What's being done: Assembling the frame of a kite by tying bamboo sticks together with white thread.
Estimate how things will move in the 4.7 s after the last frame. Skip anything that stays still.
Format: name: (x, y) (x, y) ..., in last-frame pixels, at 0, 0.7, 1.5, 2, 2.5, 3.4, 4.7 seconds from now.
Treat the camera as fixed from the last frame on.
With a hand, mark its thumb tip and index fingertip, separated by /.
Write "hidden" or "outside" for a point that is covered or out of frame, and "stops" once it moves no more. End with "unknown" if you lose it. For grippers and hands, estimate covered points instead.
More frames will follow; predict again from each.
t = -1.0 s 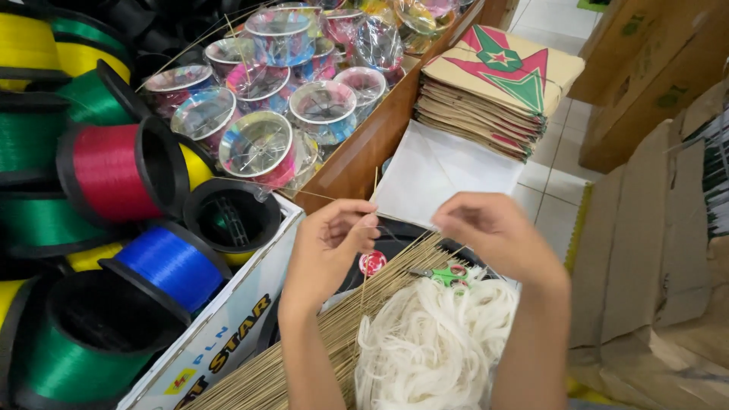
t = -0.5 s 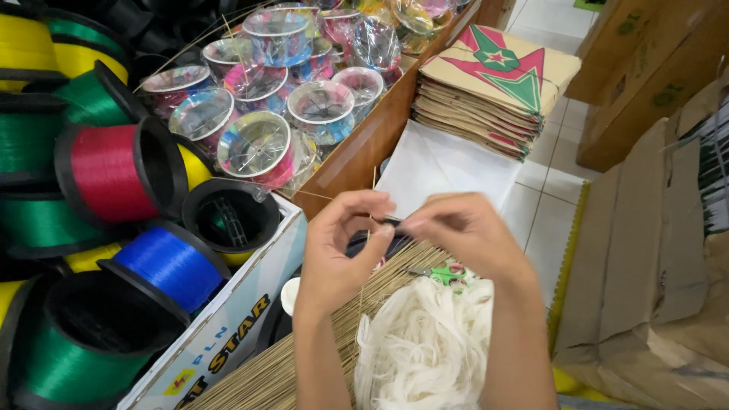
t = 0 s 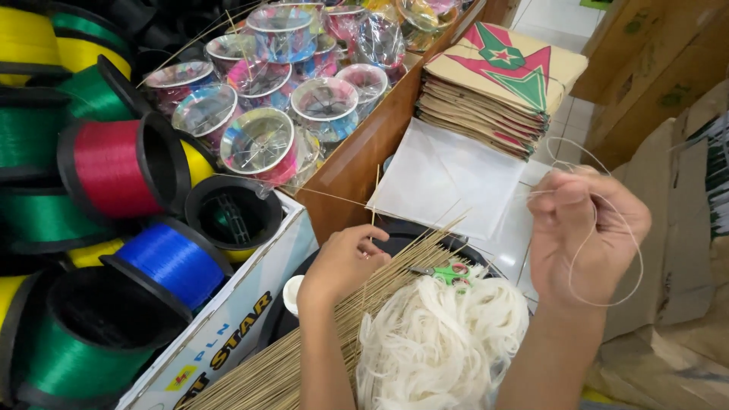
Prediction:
cross-shaped bamboo kite frame: (374, 210) (375, 210) (368, 128) (171, 114) (125, 198) (166, 340) (232, 400)
strand of white thread: (592, 228) (471, 210) (450, 175) (456, 207) (446, 225) (435, 212) (438, 192)
left hand: (386, 253)/(389, 241) (381, 241)/(376, 238) (373, 218)/(383, 214) (301, 202)/(284, 180) (283, 200)/(261, 197) (426, 221)/(427, 198) (424, 223)/(408, 197)
right hand: (575, 191)/(555, 183) (517, 211)/(505, 213) (486, 232)/(507, 237) (478, 237)/(469, 217) (452, 210)/(443, 222) (437, 200)/(440, 218) (531, 176)/(437, 146)

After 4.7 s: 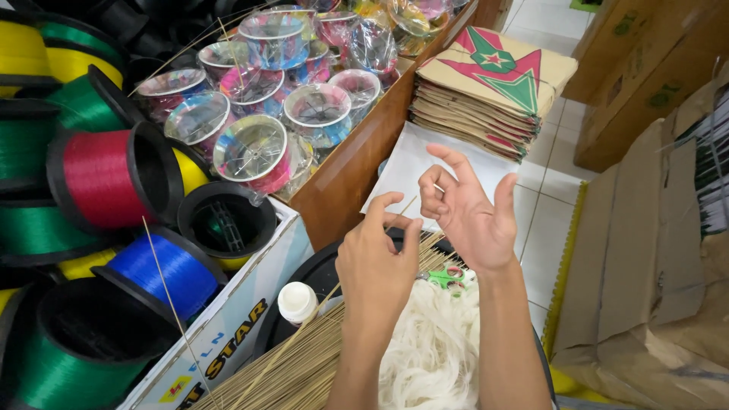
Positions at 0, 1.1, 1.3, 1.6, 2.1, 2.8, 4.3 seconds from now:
cross-shaped bamboo kite frame: (228, 407) outside (216, 409) (214, 408) outside (193, 409) (199, 402)
strand of white thread: (431, 194) (426, 199) (424, 202) (425, 206) (435, 220) (454, 195) (411, 215)
left hand: (417, 224)/(401, 199) (441, 245)/(395, 186) (436, 247)/(388, 185) (430, 244)/(396, 188) (396, 225)/(376, 188) (372, 217)/(357, 187) (404, 220)/(414, 219)
right hand: (521, 177)/(429, 148) (533, 196)/(440, 141) (533, 203)/(438, 150) (540, 206)/(452, 181) (446, 206)/(447, 191) (490, 182)/(490, 177) (415, 218)/(411, 219)

